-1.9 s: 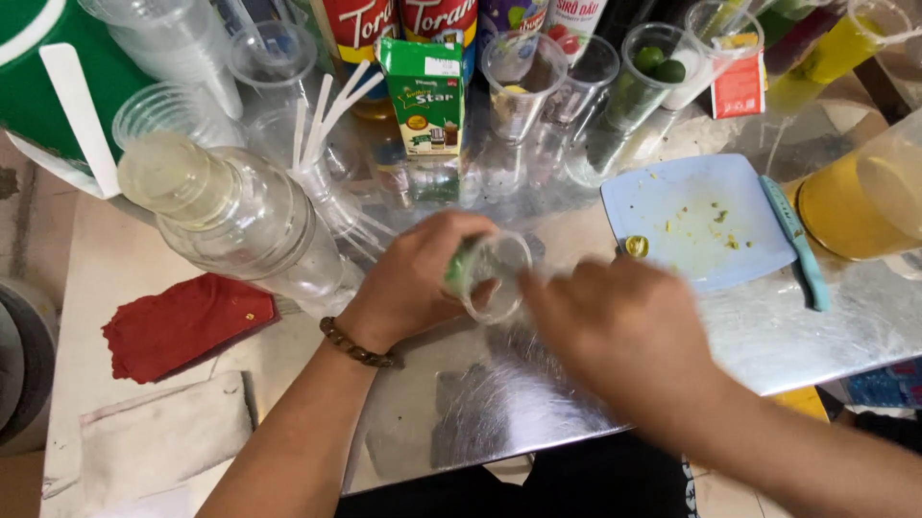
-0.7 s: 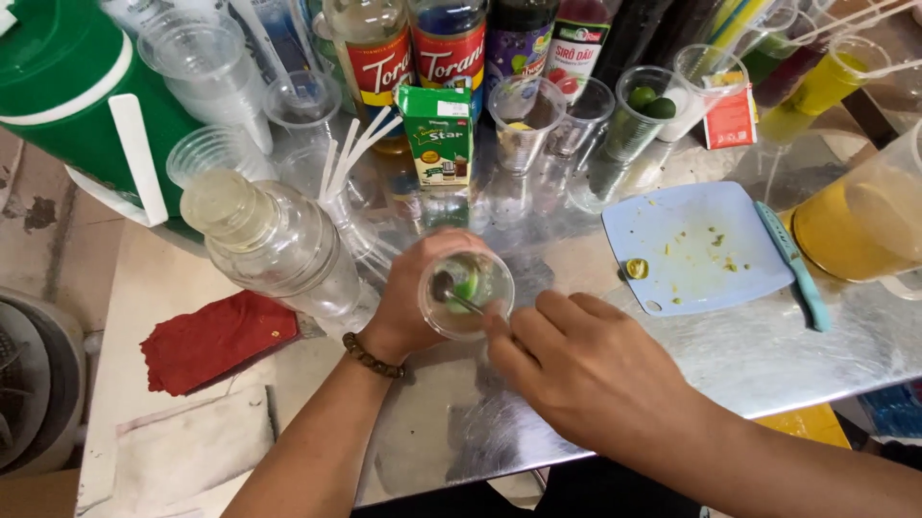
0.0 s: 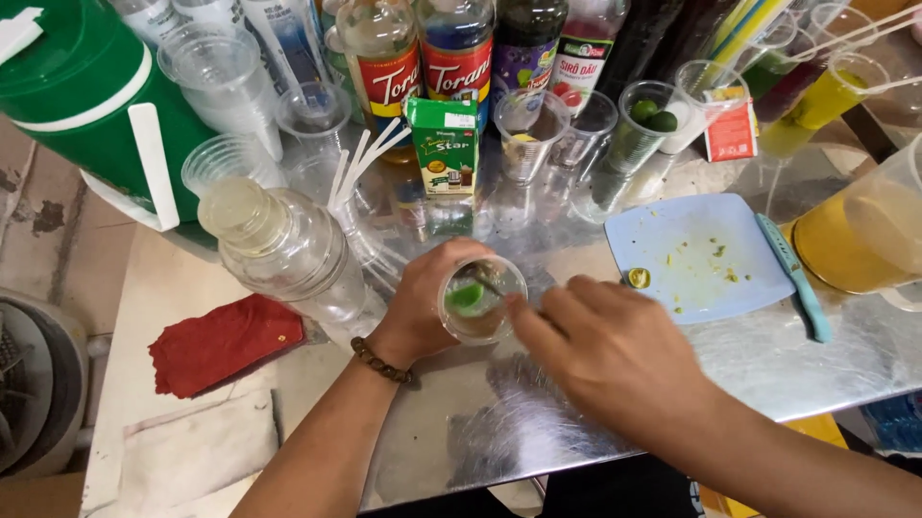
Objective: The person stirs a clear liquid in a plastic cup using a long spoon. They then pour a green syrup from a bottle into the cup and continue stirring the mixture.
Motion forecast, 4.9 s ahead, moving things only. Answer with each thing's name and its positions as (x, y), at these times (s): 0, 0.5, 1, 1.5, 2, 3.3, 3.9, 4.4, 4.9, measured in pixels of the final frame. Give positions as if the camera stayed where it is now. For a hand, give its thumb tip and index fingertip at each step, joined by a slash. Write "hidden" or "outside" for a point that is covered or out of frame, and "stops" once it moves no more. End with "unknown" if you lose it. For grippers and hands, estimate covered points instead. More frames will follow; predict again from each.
clear plastic cup with green mixture: (480, 298) (475, 298) (484, 297) (476, 298) (461, 290) (494, 302) (501, 269) (478, 279) (461, 281)
long metal spoon: (506, 298) (506, 291) (504, 311) (497, 324) (485, 311) (518, 328) (539, 284) (507, 309) (484, 300)
left hand: (511, 312)/(493, 254) (506, 315)/(490, 261) (503, 308)/(490, 259) (502, 303)/(489, 256) (501, 321)/(473, 249) (503, 341)/(496, 265) (482, 292)/(481, 235) (444, 238)/(465, 245) (434, 233)/(456, 251)
right hand: (535, 330)/(516, 315) (551, 328)/(522, 314) (533, 327)/(524, 326) (547, 338)/(538, 360) (532, 336)/(508, 328) (570, 324)/(559, 345) (564, 294)/(579, 301) (553, 308)/(550, 332) (535, 321)/(525, 342)

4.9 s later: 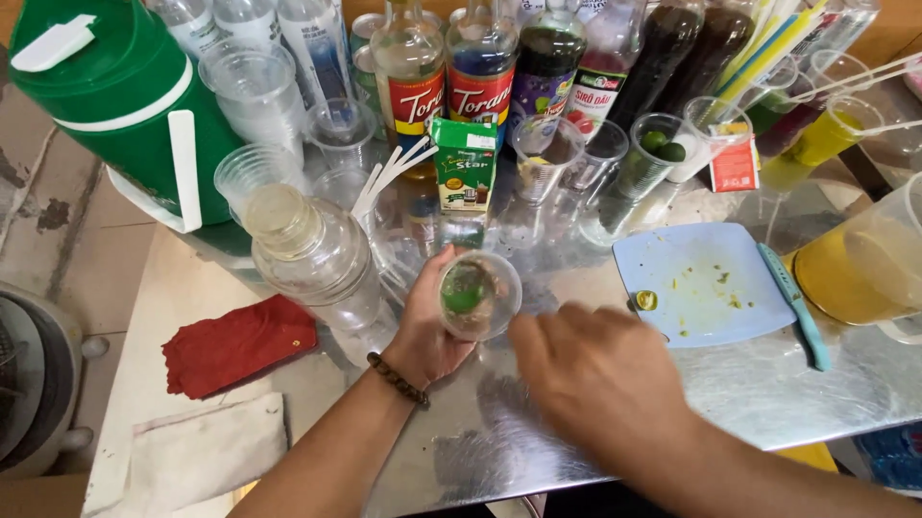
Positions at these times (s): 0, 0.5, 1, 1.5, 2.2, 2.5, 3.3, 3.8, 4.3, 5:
clear plastic cup with green mixture: (477, 295) (474, 306) (485, 306) (499, 292) (522, 299) (523, 300) (514, 296) (523, 292) (528, 296) (536, 307)
long metal spoon: (504, 312) (511, 304) (498, 343) (531, 295) (567, 287) (566, 298) (540, 323) (562, 294) (578, 303) (582, 321)
left hand: (452, 247)/(473, 265) (451, 244)/(476, 265) (449, 252)/(481, 271) (453, 243)/(492, 262) (481, 262)/(514, 277) (483, 262)/(513, 272) (478, 263)/(509, 269) (507, 296)/(518, 267) (521, 332)/(527, 269) (531, 344)/(536, 272)
right hand: (552, 335)/(543, 356) (553, 327)/(540, 343) (517, 385)/(530, 373) (558, 317)/(561, 326) (589, 311)/(580, 313) (588, 307)/(586, 307) (580, 325)/(576, 334) (600, 310)/(592, 301) (614, 312)/(611, 303) (615, 333)/(611, 325)

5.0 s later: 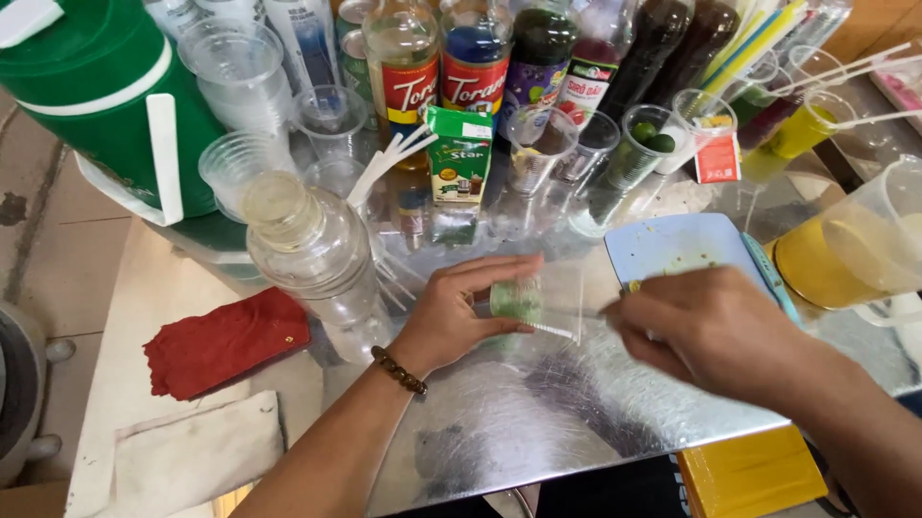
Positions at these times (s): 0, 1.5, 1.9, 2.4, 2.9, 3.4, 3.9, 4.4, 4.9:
clear plastic cup with green mixture: (539, 299) (492, 306) (478, 294) (471, 307) (461, 301) (462, 299) (462, 304) stops
long metal spoon: (585, 312) (527, 300) (518, 294) (493, 333) (484, 342) (477, 338) (482, 353) (473, 341) (482, 344)
left hand: (534, 336)/(539, 264) (469, 247)/(484, 248) (454, 248)/(467, 257) (445, 244)/(463, 256) (446, 248)/(461, 258) (443, 250)/(453, 260) (443, 251)/(455, 255) (440, 252)/(455, 255) (435, 263)/(442, 261)
right hand: (619, 322)/(614, 315) (562, 316)/(553, 309) (545, 329)/(547, 333) (518, 362)/(513, 351) (510, 385)/(502, 367) (502, 386)/(499, 373) (505, 396)/(504, 386) (494, 384)/(491, 367) (511, 386)/(500, 360)

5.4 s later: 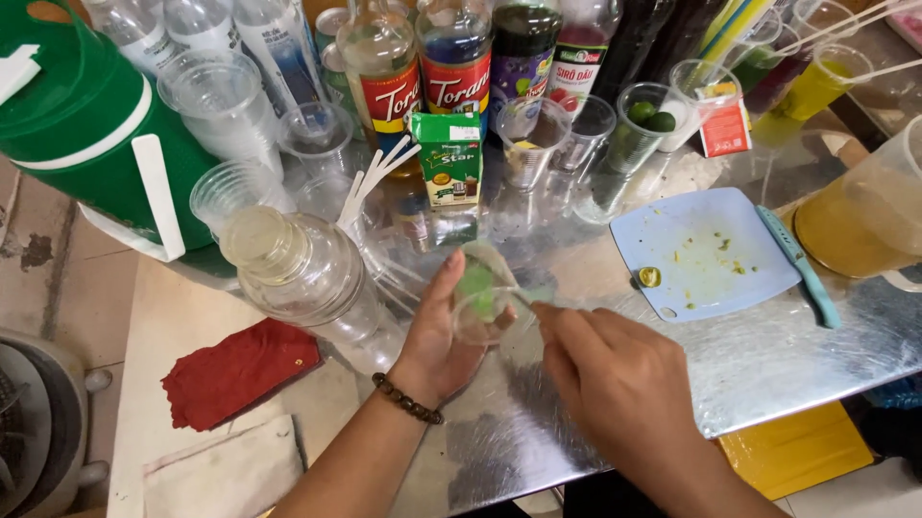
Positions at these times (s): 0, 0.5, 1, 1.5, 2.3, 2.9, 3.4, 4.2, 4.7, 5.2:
clear plastic cup with green mixture: (488, 295) (498, 284) (475, 290) (467, 286) (494, 302) (585, 320) (612, 316) (589, 321) (592, 315) (581, 316)
long metal spoon: (524, 299) (527, 303) (496, 331) (511, 305) (527, 340) (634, 361) (681, 344) (635, 369) (645, 337) (626, 359)
left hand: (463, 251)/(487, 264) (466, 261)/(510, 259) (448, 257)/(473, 254) (437, 243)/(475, 255) (470, 248)/(488, 261) (551, 287)/(570, 286) (573, 266)/(606, 274) (559, 278)/(560, 276) (554, 270)/(555, 263) (529, 269)/(554, 276)
right hand: (550, 328)/(538, 315) (551, 333)/(540, 323) (529, 366)/(520, 354) (531, 344)/(525, 326) (563, 369)/(554, 358) (661, 386)/(645, 370) (709, 383)/(698, 360) (668, 397)/(656, 376) (673, 383)/(662, 359) (667, 388)/(650, 361)

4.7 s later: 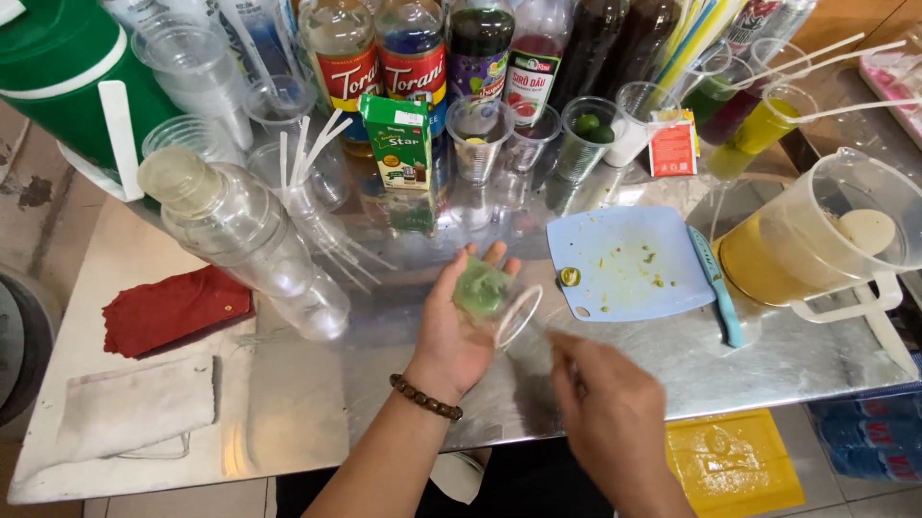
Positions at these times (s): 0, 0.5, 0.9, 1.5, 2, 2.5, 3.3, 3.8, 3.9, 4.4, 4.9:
clear plastic cup with green mixture: (497, 301) (486, 300) (486, 302) (489, 300) (489, 308) (489, 303) (485, 308) (476, 311) (485, 310) (474, 308) (467, 303)
long metal spoon: (536, 325) (516, 343) (529, 318) (533, 323) (508, 352) (515, 337) (517, 344) (528, 341) (516, 336) (505, 359) (515, 328)
left hand: (464, 254)/(473, 250) (442, 250)/(468, 261) (443, 247)/(475, 258) (446, 251)/(482, 254) (452, 256)/(478, 267) (453, 253)/(478, 261) (447, 258)/(471, 259) (445, 262)/(467, 274) (451, 258)/(467, 279) (449, 255)/(460, 272) (440, 251)/(453, 266)
right hand: (553, 369)/(546, 346) (547, 373)/(538, 347) (553, 366)/(543, 335) (555, 366)/(546, 339) (537, 379)/(527, 353) (537, 371)/(527, 339) (536, 375)/(527, 352) (537, 368)/(529, 347) (530, 374)/(525, 354) (529, 383)/(520, 356) (532, 371)/(523, 348)

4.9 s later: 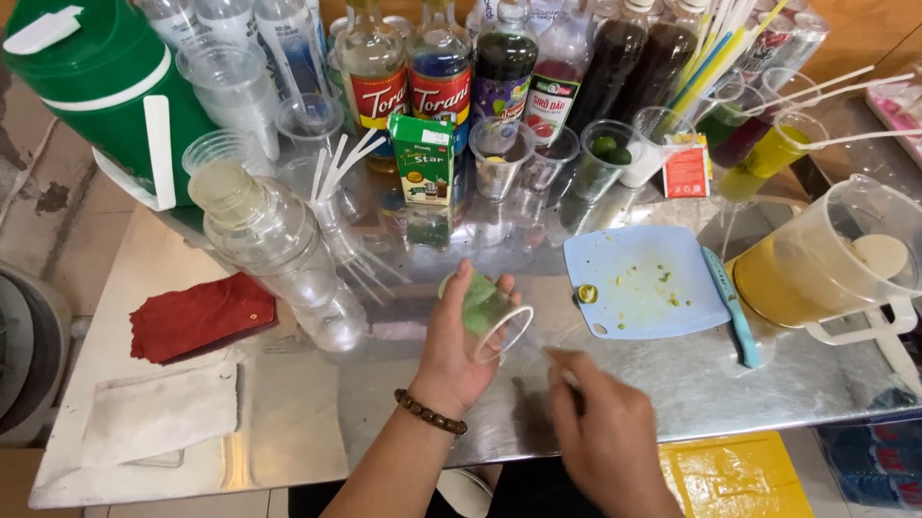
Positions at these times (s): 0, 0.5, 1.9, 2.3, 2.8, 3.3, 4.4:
long metal spoon: (536, 342) (521, 371) (537, 356) (526, 364) (523, 380) (526, 353) (531, 366)
left hand: (465, 266)/(476, 281) (455, 274)/(469, 280) (454, 283)/(492, 274) (446, 276)/(467, 292) (433, 279)/(469, 290) (440, 278)/(497, 287) (448, 283)/(480, 280)
right hand: (553, 385)/(544, 362) (554, 398)/(544, 384) (556, 399)/(547, 381) (550, 405)/(543, 379) (544, 406)/(536, 387) (552, 393)/(543, 369) (546, 401)/(541, 383)

